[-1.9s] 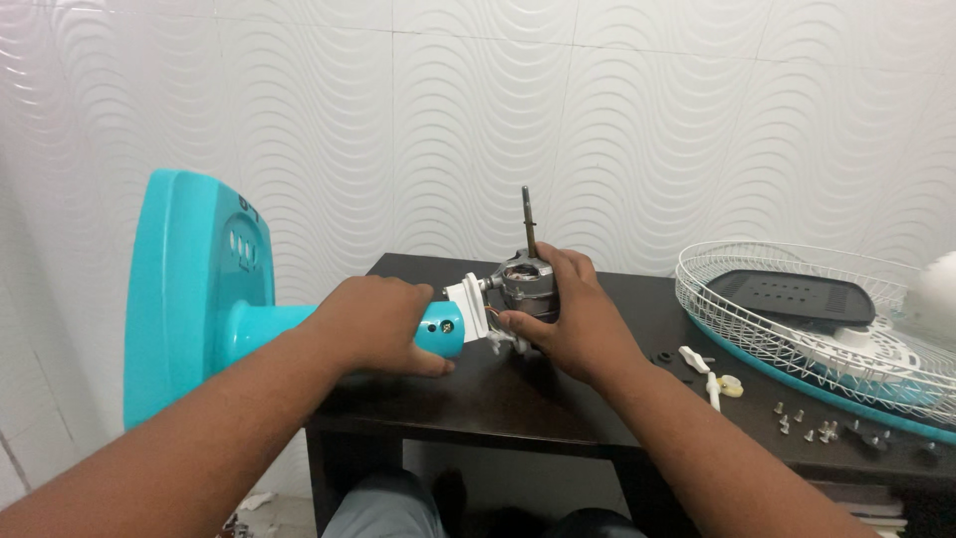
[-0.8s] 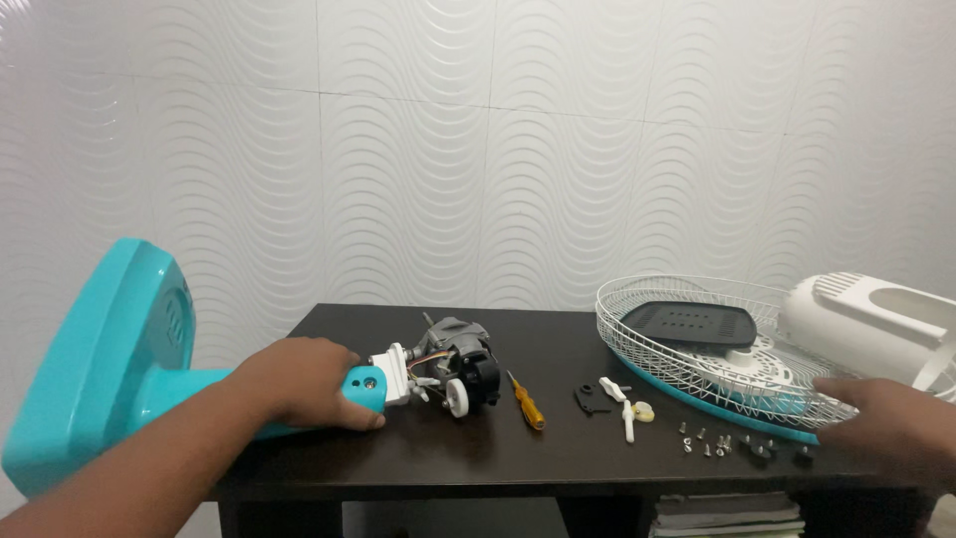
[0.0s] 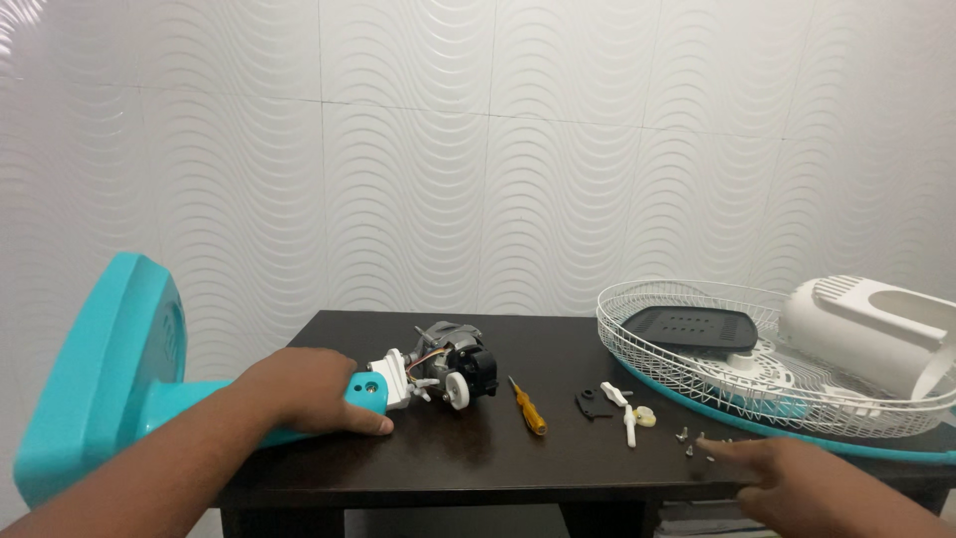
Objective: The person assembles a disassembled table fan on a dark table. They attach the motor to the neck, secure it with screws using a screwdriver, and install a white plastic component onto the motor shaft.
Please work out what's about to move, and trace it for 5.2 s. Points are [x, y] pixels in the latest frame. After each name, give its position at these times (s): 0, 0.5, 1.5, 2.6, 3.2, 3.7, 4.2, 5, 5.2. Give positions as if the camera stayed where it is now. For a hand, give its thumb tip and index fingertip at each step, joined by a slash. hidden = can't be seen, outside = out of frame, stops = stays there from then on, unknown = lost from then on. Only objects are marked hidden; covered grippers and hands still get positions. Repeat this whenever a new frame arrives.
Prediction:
turquoise fan base with neck: [157, 403] [159, 398] [158, 398] [163, 400] [167, 394] [183, 378] [182, 372] [179, 378] [177, 378]
grey and black fan motor: [456, 360] [460, 353] [460, 354] [460, 354] [464, 352] [463, 352] [468, 353] [467, 353] [461, 331]
white plastic wing knob screw: [614, 395] [614, 395] [614, 395] [614, 395] [614, 395] [614, 395] [613, 386] [527, 347] [437, 382]
left hand: [386, 436]/[354, 383] [385, 432]/[344, 390] [388, 430]/[352, 383] [390, 429]/[369, 370] [390, 436]/[353, 376] [386, 421]/[346, 371] [381, 411]/[352, 361] [360, 414]/[352, 360] [363, 415]/[354, 361]
right hand: [751, 502]/[711, 453] [779, 428]/[764, 372] [769, 411]/[779, 364] [580, 351]/[646, 302] [551, 427]/[558, 417] [671, 425]/[672, 416] [615, 387]/[618, 372] [523, 357]/[521, 334] [419, 398]/[429, 355]

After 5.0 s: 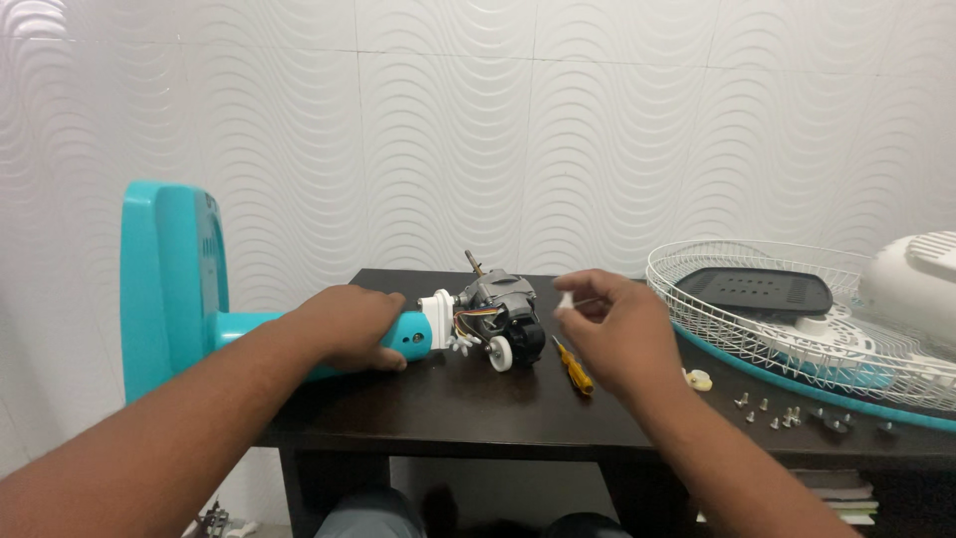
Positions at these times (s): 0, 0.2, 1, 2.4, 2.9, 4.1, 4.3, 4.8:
grey and black fan motor: [502, 312] [496, 290] [497, 300] [500, 307] stops
white plastic wing knob screw: [566, 303] [474, 336] [421, 330] [409, 344] [406, 338] [405, 347] [414, 335] [408, 349]
left hand: [396, 370]/[387, 317] [399, 370]/[389, 319] [396, 369]/[387, 324] [388, 372]/[407, 317] stops
right hand: [562, 314]/[560, 291] [456, 352]/[465, 310] [417, 342]/[423, 319] [408, 346]/[407, 327] [415, 340]/[431, 353] [411, 357]/[419, 340] [404, 352]/[428, 367] [411, 358]/[411, 337]

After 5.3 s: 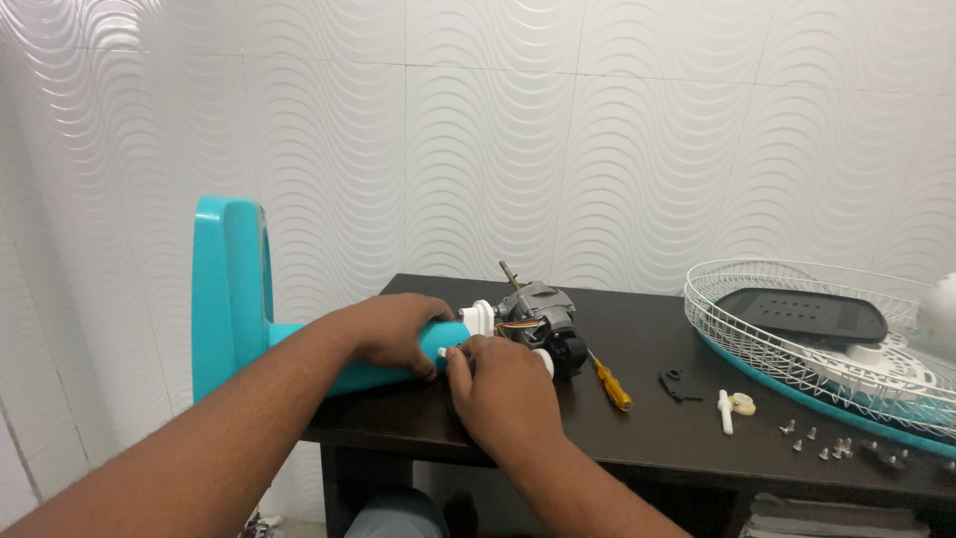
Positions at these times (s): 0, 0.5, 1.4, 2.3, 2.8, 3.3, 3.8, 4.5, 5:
right hand: [451, 352]/[467, 361] [444, 362]/[469, 373] [442, 367]/[462, 376] [457, 344]/[461, 385] [442, 364]/[467, 379] [445, 372]/[459, 360] [447, 359]/[454, 331] [441, 365]/[468, 374] [458, 347]/[462, 376]

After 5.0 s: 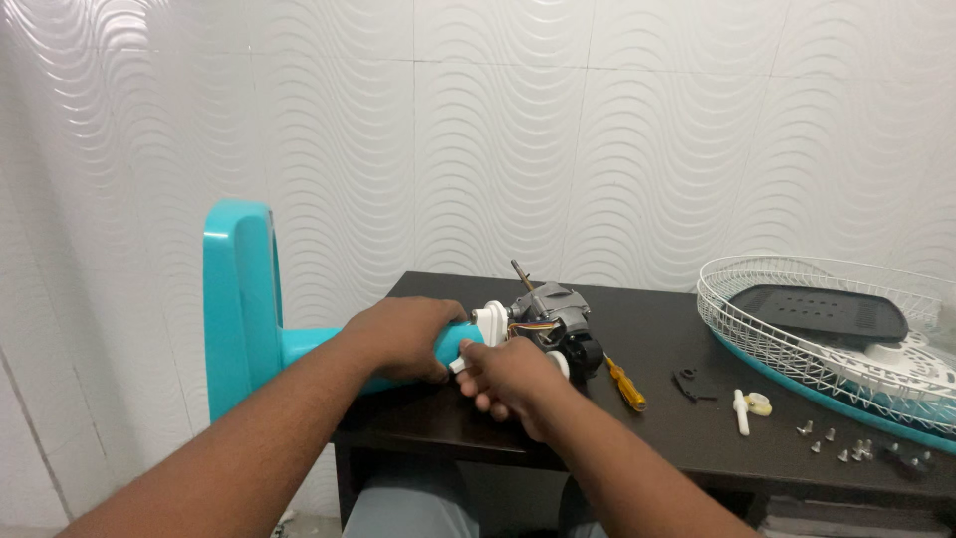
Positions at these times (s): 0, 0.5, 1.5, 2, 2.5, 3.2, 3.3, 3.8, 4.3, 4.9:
turquoise fan base with neck: [284, 344] [268, 348] [276, 344] [275, 339] [281, 340] [281, 336] [278, 337] [277, 338] [276, 343] [262, 342]
left hand: [436, 384]/[459, 322] [420, 397]/[428, 343] [423, 386]/[439, 336] [419, 390]/[441, 343] [424, 390]/[442, 339] [429, 381]/[437, 337] [428, 382]/[439, 334] [463, 369]/[452, 323] [427, 386]/[456, 335] [420, 390]/[419, 346]
right hand: [465, 346]/[470, 375] [441, 383]/[466, 361] [465, 338]/[470, 373] [453, 372]/[483, 360] [443, 370]/[487, 374] [443, 368]/[482, 365] [446, 370]/[484, 370] [462, 373]/[483, 376] [448, 375]/[481, 360] [434, 362]/[474, 377]

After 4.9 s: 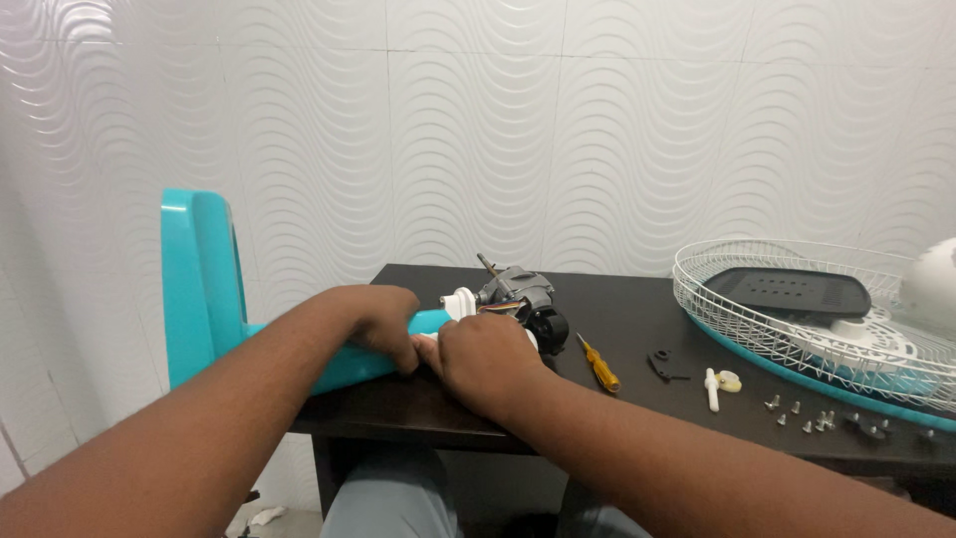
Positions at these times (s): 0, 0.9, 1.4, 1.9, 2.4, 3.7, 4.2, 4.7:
turquoise fan base with neck: [243, 332] [251, 336] [252, 336] [256, 346] [258, 345] [241, 329] [244, 338] [244, 339]
grey and black fan motor: [523, 303] [522, 305] [517, 301] [511, 302] [511, 300] [504, 300] [510, 303] [513, 307]
white plastic wing knob screw: [429, 339] [435, 336] [429, 329] [431, 322] [433, 319] [419, 319] [418, 328] [419, 332]
left hand: [406, 375]/[405, 333] [423, 380]/[400, 335] [444, 359]/[416, 326] [440, 340]/[416, 319] [439, 341]/[419, 313] [410, 370]/[408, 322] [415, 372]/[401, 332] [411, 339]/[406, 321]
right hand: [419, 347]/[460, 361] [418, 340]/[464, 362] [440, 319]/[462, 361] [445, 326]/[464, 358] [445, 337]/[459, 361] [435, 340]/[439, 317] [408, 332]/[446, 350] [415, 339]/[442, 358]

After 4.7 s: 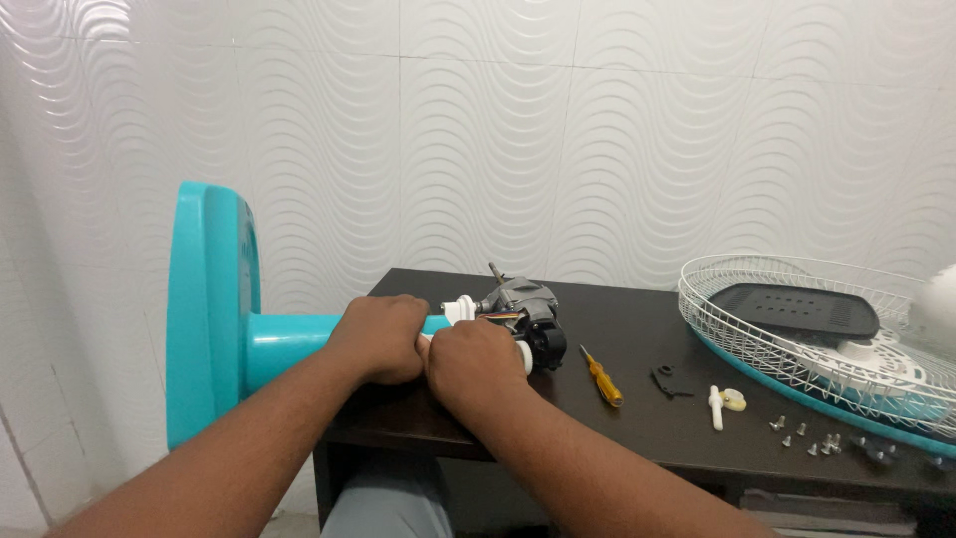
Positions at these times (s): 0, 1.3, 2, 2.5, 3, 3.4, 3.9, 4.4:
turquoise fan base with neck: [252, 341] [258, 334] [254, 334] [257, 328] [283, 331] [274, 330] [307, 256] [348, 246]
grey and black fan motor: [523, 315] [516, 311] [519, 309] [522, 321] [524, 319] [527, 324] [538, 337] [561, 384]
white plastic wing knob screw: [427, 338] [432, 322] [429, 327] [426, 335] [425, 329] [424, 324] [441, 298] [456, 302]
left hand: [419, 344]/[414, 326] [434, 362]/[425, 306] [433, 365]/[414, 311] [432, 378]/[426, 320] [295, 362]/[250, 316] [219, 363]/[167, 346] [241, 268]/[211, 243] [275, 235]/[247, 207]
right hand: [423, 344]/[450, 364] [437, 382]/[470, 399] [506, 327]/[548, 295] [502, 349]/[557, 302] [502, 346]/[557, 300] [494, 352]/[561, 300] [481, 386]/[570, 302] [526, 421]/[588, 332]

